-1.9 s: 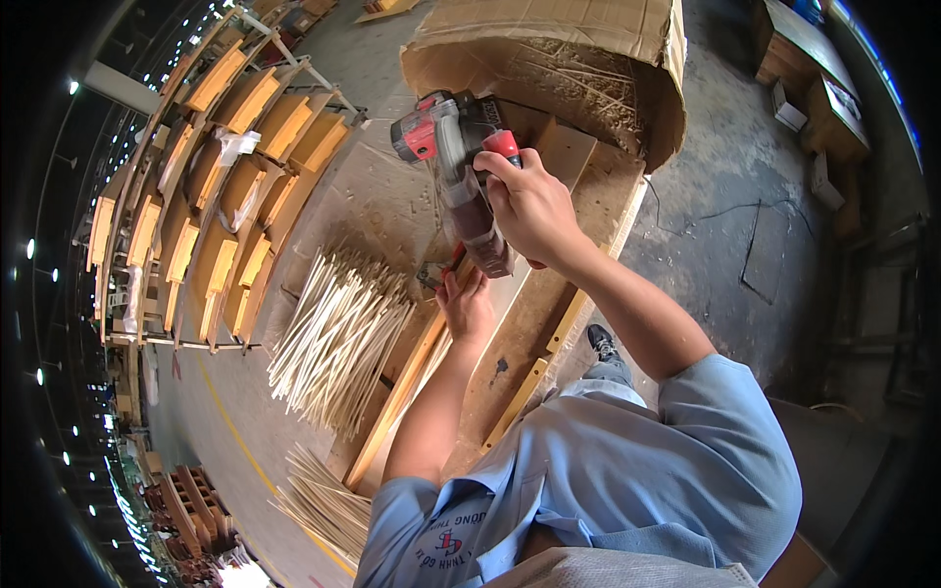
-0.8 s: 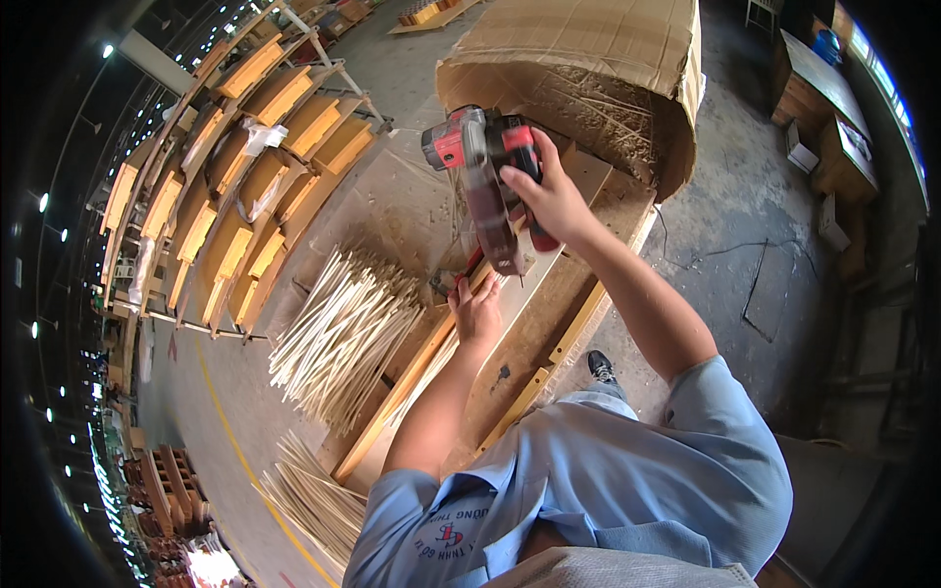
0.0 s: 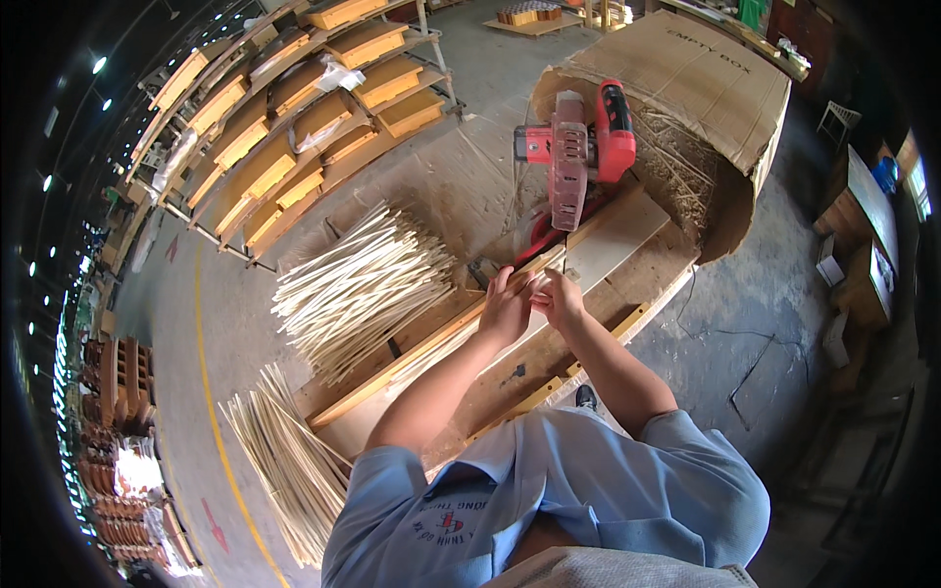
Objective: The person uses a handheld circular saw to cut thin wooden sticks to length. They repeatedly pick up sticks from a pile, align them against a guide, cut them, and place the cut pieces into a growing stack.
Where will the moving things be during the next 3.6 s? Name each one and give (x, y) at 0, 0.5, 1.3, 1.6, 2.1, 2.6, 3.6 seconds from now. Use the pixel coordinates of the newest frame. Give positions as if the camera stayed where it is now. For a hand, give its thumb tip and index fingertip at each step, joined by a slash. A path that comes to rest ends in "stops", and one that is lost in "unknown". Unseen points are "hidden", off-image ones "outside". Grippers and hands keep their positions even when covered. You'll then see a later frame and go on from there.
bunch of thin wooden sticks: (462, 332) (422, 335) (359, 278) (351, 281) hidden hidden hidden
left hand: (527, 299)/(538, 275) (482, 318)/(480, 279) (386, 278)/(368, 256) (374, 282)/(355, 258) (329, 361)/(327, 358) (318, 481)/(319, 474) (304, 480)/(308, 472)
right hand: (544, 266)/(536, 274) (523, 261)/(509, 267) (465, 336)/(464, 315) (461, 333)/(460, 314) (422, 313)/(427, 304) (334, 441)/(344, 443) (340, 432)/(347, 432)

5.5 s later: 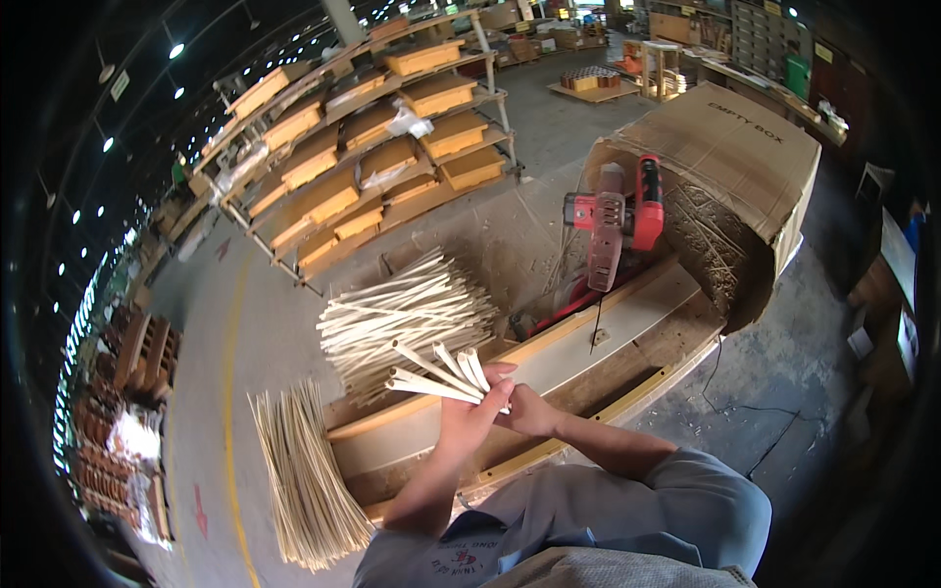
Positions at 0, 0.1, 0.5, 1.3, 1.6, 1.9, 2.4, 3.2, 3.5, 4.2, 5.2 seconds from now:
bunch of thin wooden sticks: (468, 387) (454, 389) (444, 366) (486, 357) (495, 362) (434, 310) (439, 362) (444, 376) (505, 418) (515, 414) (520, 374)
left hand: (505, 384)/(508, 367) (504, 380)/(510, 367) (490, 353)/(502, 355) (514, 348)/(523, 350) (522, 355)/(530, 356) (474, 326)/(484, 327) (373, 313)/(392, 306) (430, 353)/(451, 348) (528, 411)/(524, 400) (534, 412)/(531, 396) (510, 376)/(507, 391)
right hand: (480, 414)/(477, 401) (483, 412)/(482, 401) (491, 400)/(494, 396) (509, 400)/(511, 397) (505, 405)/(506, 399) (497, 396)/(494, 394) (549, 301)/(510, 342) (516, 395)/(531, 389) (568, 405)/(573, 389) (570, 394)/(573, 388) (559, 367)/(560, 340)

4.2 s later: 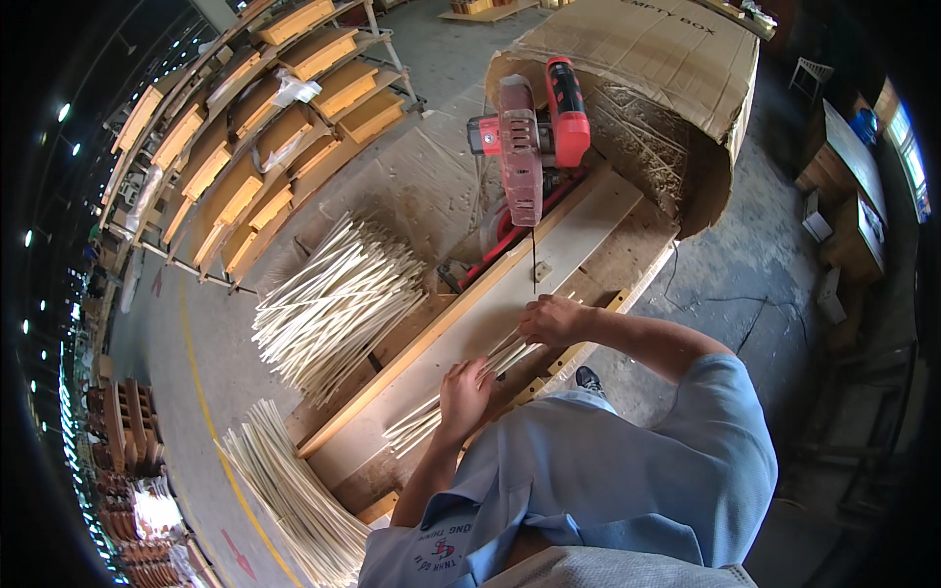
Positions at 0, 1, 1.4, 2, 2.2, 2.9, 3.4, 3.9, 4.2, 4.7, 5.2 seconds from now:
bunch of thin wooden sticks: (473, 381) (466, 335) (464, 335) (466, 331) stops
left hand: (492, 373)/(484, 357) (457, 340)/(459, 355) (454, 338)/(453, 354) (457, 332)/(450, 356) (457, 332)/(450, 355) (452, 331)/(443, 342) (488, 314)/(487, 301) (497, 301)/(500, 286) stops
right hand: (526, 345)/(528, 337) (506, 317)/(499, 287) (511, 314)/(504, 287) (506, 307)/(498, 282) (504, 306)/(498, 282) (502, 299)/(496, 283) (498, 297)/(499, 277) (519, 286)/(515, 259) (547, 254)/(546, 241) (541, 256)/(539, 249) (541, 256)/(541, 249)

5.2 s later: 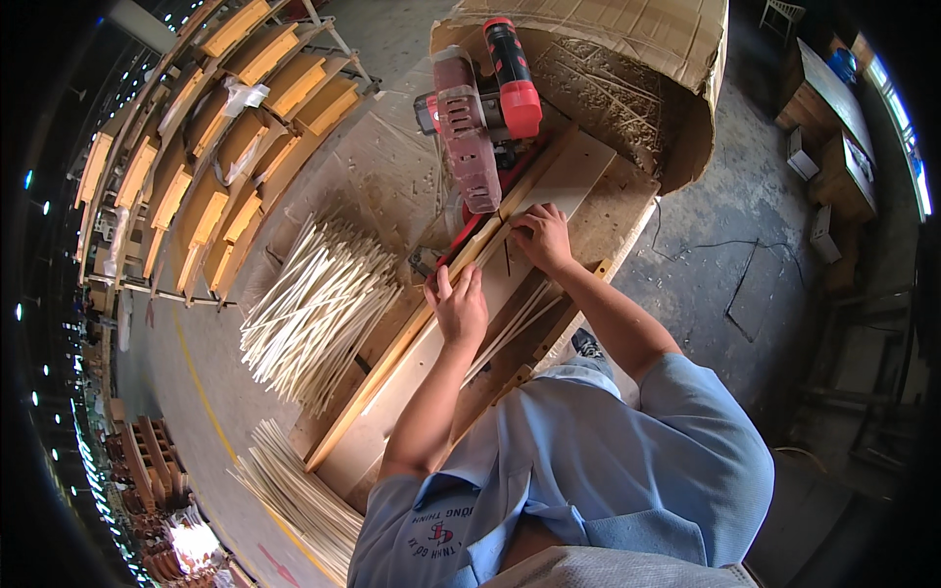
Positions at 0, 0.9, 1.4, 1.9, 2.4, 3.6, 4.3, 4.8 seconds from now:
bunch of thin wooden sticks: (444, 318) (438, 321) (440, 326) (437, 332) stops
right hand: (513, 232)/(512, 224) (545, 284)/(536, 279) (527, 282)/(527, 275) (509, 240)/(507, 233) (506, 232)/(510, 225) (514, 235)/(515, 230) stops

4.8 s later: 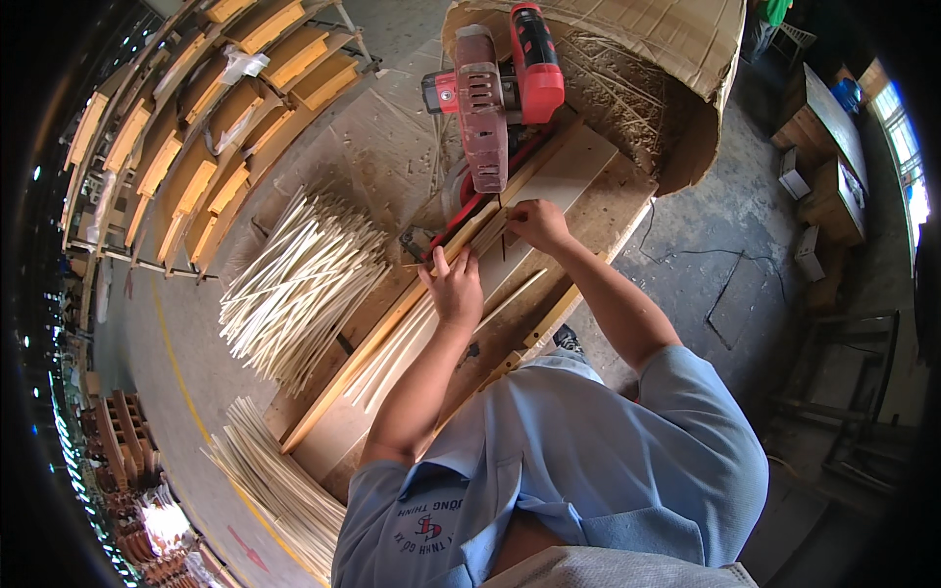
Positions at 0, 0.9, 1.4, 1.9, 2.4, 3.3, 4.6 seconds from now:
right hand: (508, 224)/(509, 218) (506, 231)/(509, 229) (505, 230)/(506, 229) (505, 229)/(505, 225) (544, 268)/(542, 262) (507, 233)/(510, 232) (504, 228)/(509, 223)

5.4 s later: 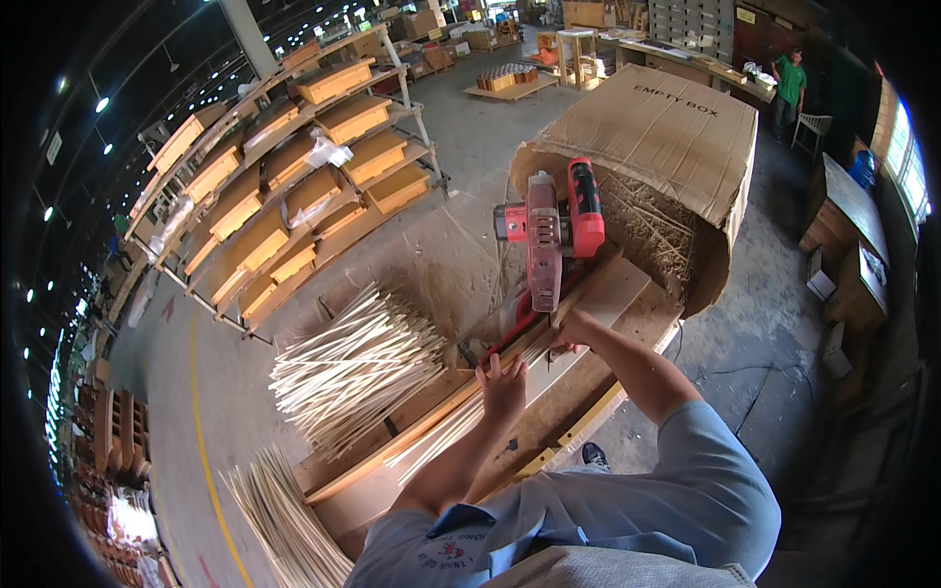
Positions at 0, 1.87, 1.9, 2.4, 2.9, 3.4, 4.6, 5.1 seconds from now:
red miter saw: (548, 229) (536, 264) (536, 265) (543, 272) (542, 273) (544, 272) (537, 232) (545, 229)
right hand: (544, 348)/(562, 348) (564, 252)/(560, 248) (564, 256)/(560, 252) (573, 284)/(566, 275) (573, 296)/(566, 286) (574, 307)/(568, 293) (580, 187)/(585, 176) (546, 355)/(539, 357)

